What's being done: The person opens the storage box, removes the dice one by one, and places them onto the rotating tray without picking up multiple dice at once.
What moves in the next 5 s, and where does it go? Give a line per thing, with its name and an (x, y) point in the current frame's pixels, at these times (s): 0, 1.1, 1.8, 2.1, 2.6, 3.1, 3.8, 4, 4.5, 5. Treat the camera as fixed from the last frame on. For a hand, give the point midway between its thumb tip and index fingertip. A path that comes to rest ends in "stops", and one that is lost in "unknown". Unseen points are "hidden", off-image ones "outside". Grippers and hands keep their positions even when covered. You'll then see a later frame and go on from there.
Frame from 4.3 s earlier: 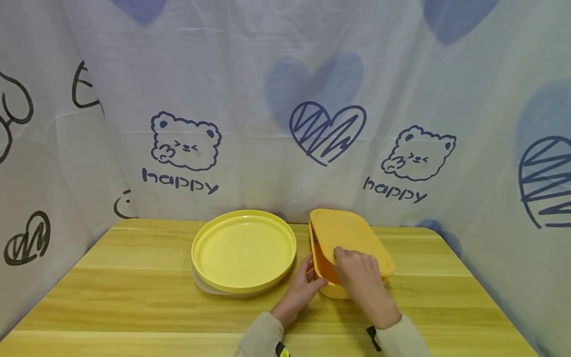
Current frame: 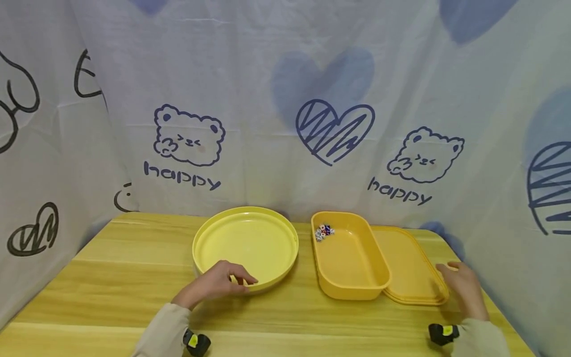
small white die: hidden hidden hidden hidden hidden (319, 233) (320, 223) (321, 218) (323, 214) (301, 227)

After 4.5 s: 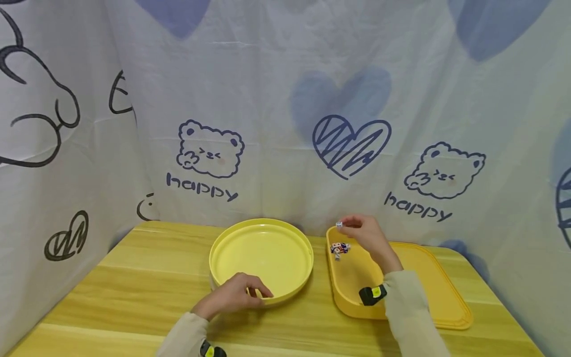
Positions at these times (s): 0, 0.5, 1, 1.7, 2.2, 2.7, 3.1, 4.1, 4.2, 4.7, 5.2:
small white die: (339, 225) (316, 237) (285, 251) (281, 257) (269, 279) stops
right hand: (333, 224) (311, 236) (283, 250) (279, 255) (279, 251) (278, 244) (304, 204) (334, 240) (334, 243) (334, 253) (332, 252)

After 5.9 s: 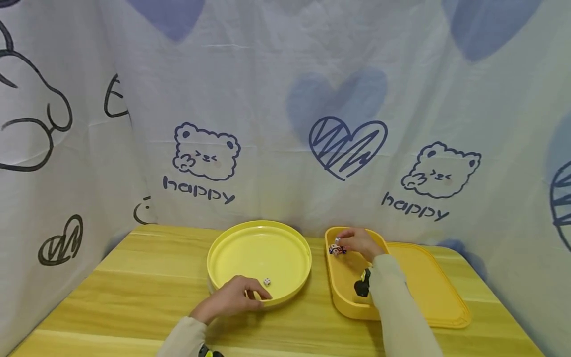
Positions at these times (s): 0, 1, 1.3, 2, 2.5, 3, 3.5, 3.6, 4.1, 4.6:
small white die: (337, 241) (326, 233) (320, 242) (289, 253) (281, 264) (281, 264) (282, 281) stops
right hand: (332, 239) (322, 231) (315, 240) (287, 251) (277, 260) (279, 259) (278, 255) (278, 256) (274, 246) (308, 217)

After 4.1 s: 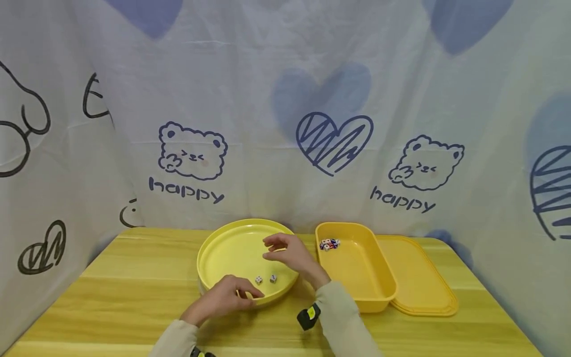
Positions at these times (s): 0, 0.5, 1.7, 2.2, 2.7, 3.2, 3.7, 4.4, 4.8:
small white die: (338, 242) (338, 242) (338, 242) (336, 242) (339, 229) (337, 217) (333, 211) (317, 227) (309, 240)
right hand: (264, 244) (297, 214) (335, 240) (333, 242) (335, 230) (332, 218) (329, 211) (313, 226) (305, 239)

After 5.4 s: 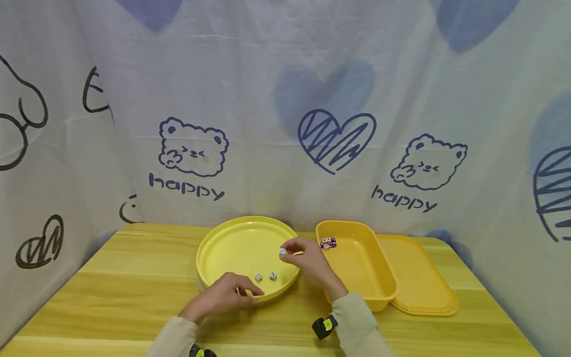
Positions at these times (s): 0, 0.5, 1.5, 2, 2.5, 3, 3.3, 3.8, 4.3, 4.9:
small white die: (283, 252) (278, 260) (275, 265) (275, 287) stops
right hand: (280, 248) (275, 258) (272, 263) (272, 263) (272, 260) (281, 238) (302, 213) (326, 208) (331, 225) (333, 238)

